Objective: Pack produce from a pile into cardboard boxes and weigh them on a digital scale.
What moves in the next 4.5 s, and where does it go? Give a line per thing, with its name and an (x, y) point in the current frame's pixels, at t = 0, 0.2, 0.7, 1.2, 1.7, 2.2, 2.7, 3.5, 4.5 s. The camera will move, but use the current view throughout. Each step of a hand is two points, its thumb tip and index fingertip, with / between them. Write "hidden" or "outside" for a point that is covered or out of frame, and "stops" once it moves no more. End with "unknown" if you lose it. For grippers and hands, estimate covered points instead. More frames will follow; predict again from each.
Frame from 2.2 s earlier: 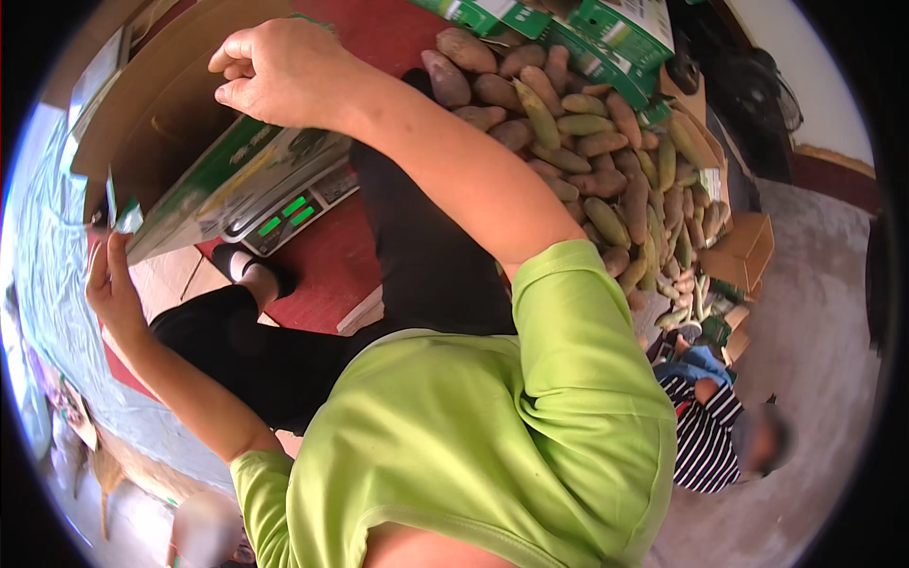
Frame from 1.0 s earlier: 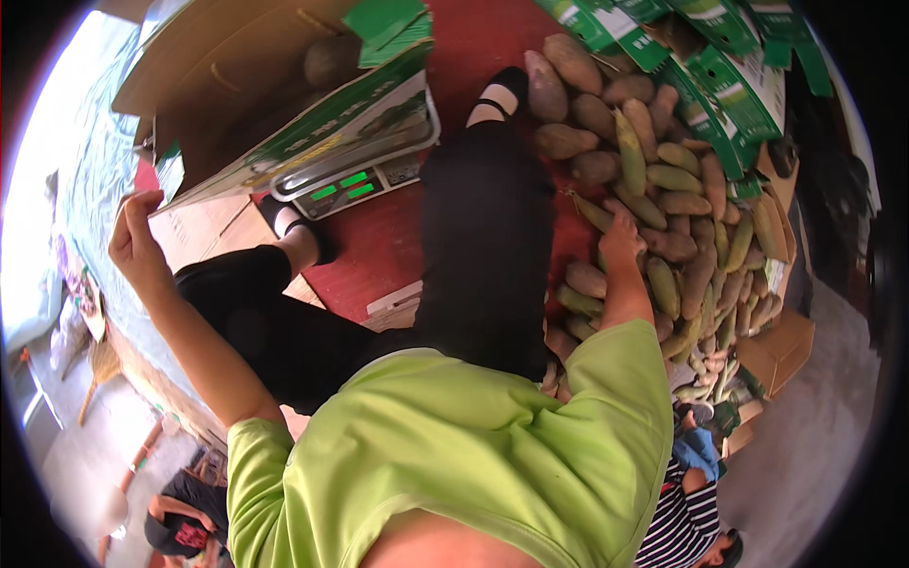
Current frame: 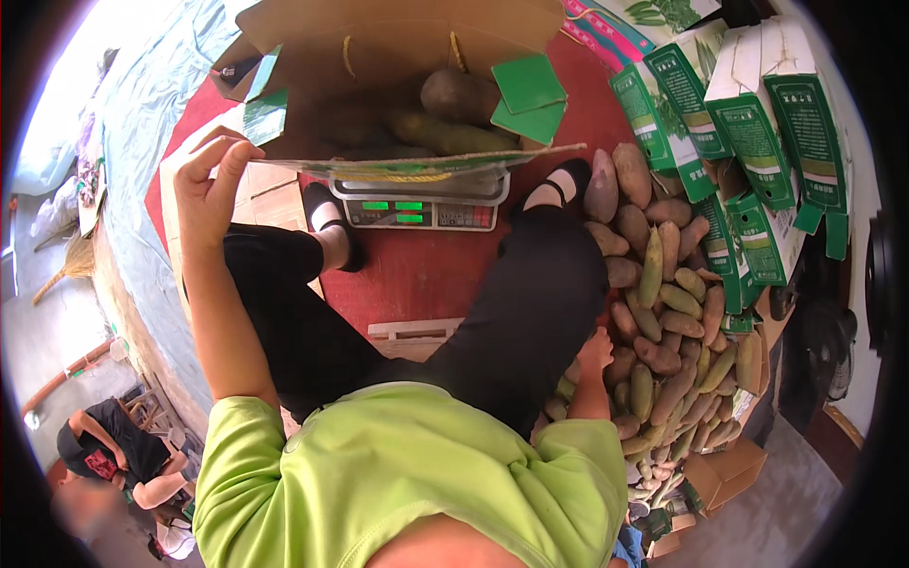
green and white cardboard produce box: (405, 97) (393, 93) (384, 93) (380, 105) (378, 134) (385, 127) (395, 124) (377, 120) (382, 135)
tapered green radish with root tip: (627, 289) (648, 265) (730, 146) (367, 60) (394, 87) stops
left hand: (251, 142)/(250, 157) (257, 150)/(253, 162) (261, 154)/(254, 165) (263, 146)/(258, 157) (244, 135)/(250, 140) (221, 129)/(236, 138) (228, 131)/(241, 143) (258, 139)/(254, 147) (186, 219)/(200, 204)
right hand: (582, 346)/(600, 329) (583, 319)/(605, 308) (673, 165)/(713, 129) (377, 13)/(389, 13) (671, 166)/(673, 152) (548, 318)/(556, 317) (517, 314)/(537, 320) (665, 124)/(698, 80) (596, 107)/(601, 79)

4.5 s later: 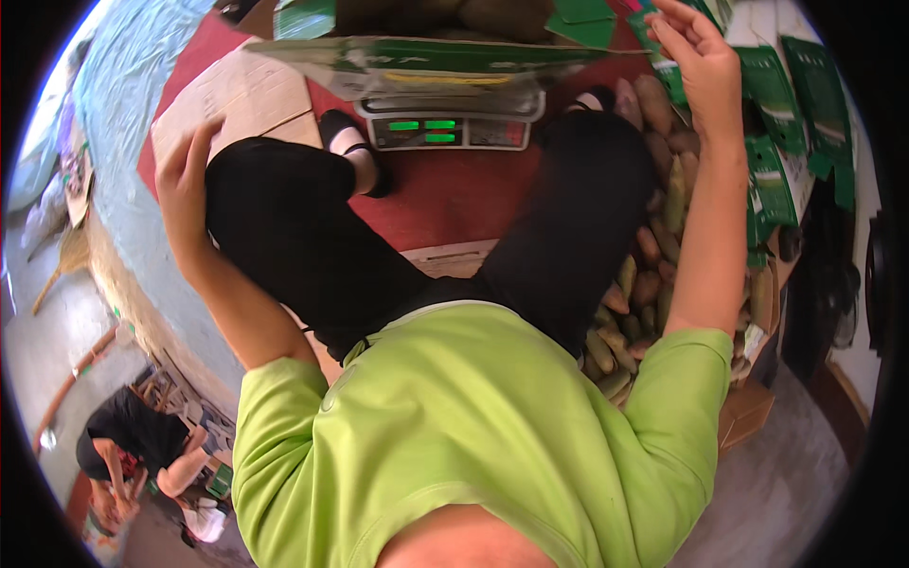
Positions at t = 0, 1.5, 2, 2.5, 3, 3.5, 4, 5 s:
long yellow-green radish: hidden hidden hidden (705, 178) outside hidden hidden hidden
left hand: (207, 134)/(221, 119) outside (325, 1)/outside (338, 6)/(322, 22) (334, 8)/(319, 26) (305, 6)/(303, 20) outside outside/(282, 3)
right hand: (657, 28)/(657, 6) (546, 255)/(554, 238) (582, 260)/(595, 246) (724, 203)/(750, 201) outside (683, 118)/(684, 112) (612, 289)/(629, 284) (594, 284)/(608, 285)

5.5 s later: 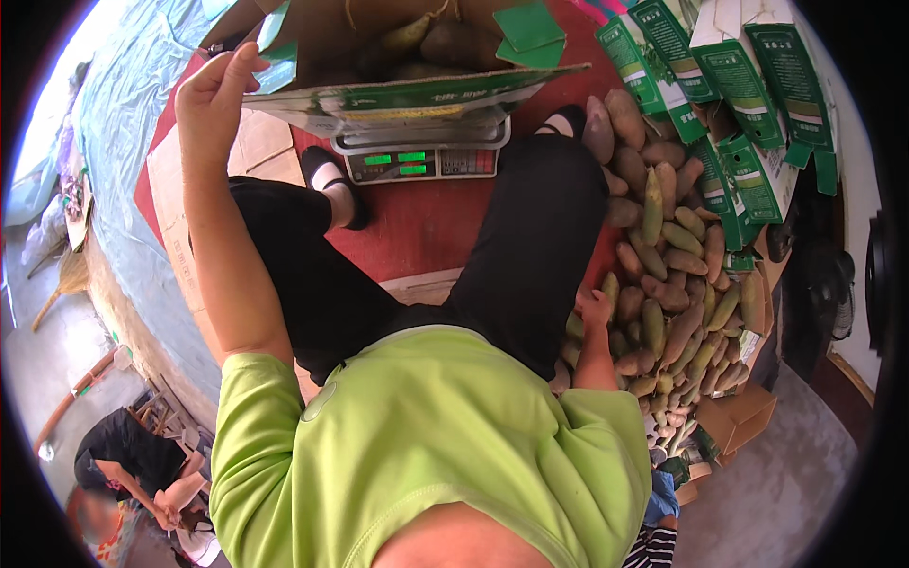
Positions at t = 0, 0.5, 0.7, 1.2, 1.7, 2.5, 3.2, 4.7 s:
green and white cardboard produce box: (405, 60) (394, 38) (393, 34) (384, 29) (383, 32) (383, 44) (391, 46) (223, 74)
round dark brown radish: (457, 44) (457, 44) (457, 44) (448, 49) (436, 52) (438, 20) (653, 263) hidden
left hand: (248, 52)/(255, 65) (269, 66)/(264, 86) (280, 66)/(263, 92) (289, 68)/(269, 92) (294, 69)/(271, 92) (279, 55)/(265, 77) (228, 49)/(231, 48) (125, 168)/(155, 143)
right hand: (580, 294)/(590, 287) (638, 120)/(640, 105) (541, 12)/outside (454, 45)/(430, 29) (441, 65)/(410, 45) (467, 25)/outside (644, 262)/(670, 259) outside

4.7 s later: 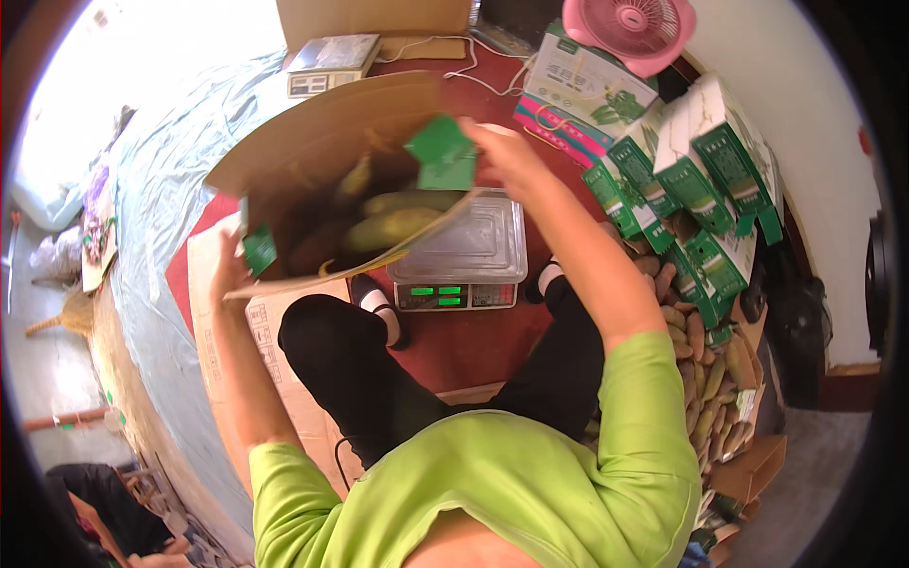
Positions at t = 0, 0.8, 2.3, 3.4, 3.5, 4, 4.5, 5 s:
green and white cardboard produce box: (348, 192) (280, 432) hidden hidden hidden hidden (279, 431) (279, 431)
green and white cardboard produce box: (734, 149) (734, 149) (734, 149) (723, 161) (719, 158) (733, 173) (628, 144) (465, 188)
left hand: (222, 235)/(249, 226) (194, 463)/(209, 453) (457, 285)/(457, 263) (467, 278)/(465, 256) (464, 279)/(463, 258) (468, 273)/(467, 250) (473, 265)/(476, 242) (457, 259)/(460, 230)
right hand: (461, 122)/(449, 140) (303, 400)/(305, 382) (712, 232)/(721, 231) (765, 230)/(750, 232) (767, 215)/(748, 211) (765, 183)/(764, 178) (693, 146)/(682, 139) (517, 190)/(504, 182)

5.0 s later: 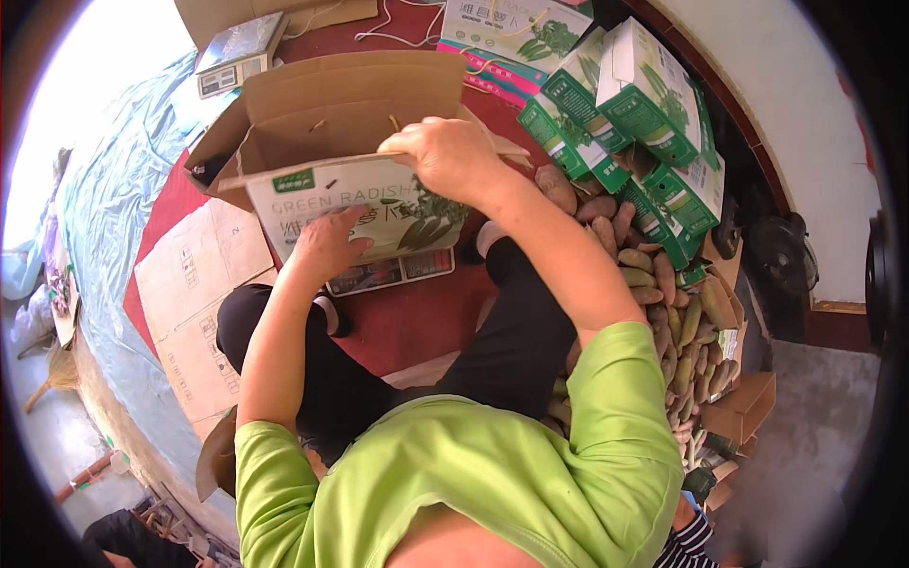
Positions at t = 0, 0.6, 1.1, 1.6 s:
green and white cardboard produce box: (355, 163) (360, 162) (368, 156) (385, 177)
left hand: (363, 241)/(362, 208) (372, 267)/(376, 218) (366, 234)/(375, 210) (280, 199)/(278, 172)
right hand: (404, 156)/(389, 150) (400, 201)/(393, 203) (396, 171)/(398, 152) (588, 247)/(589, 239)

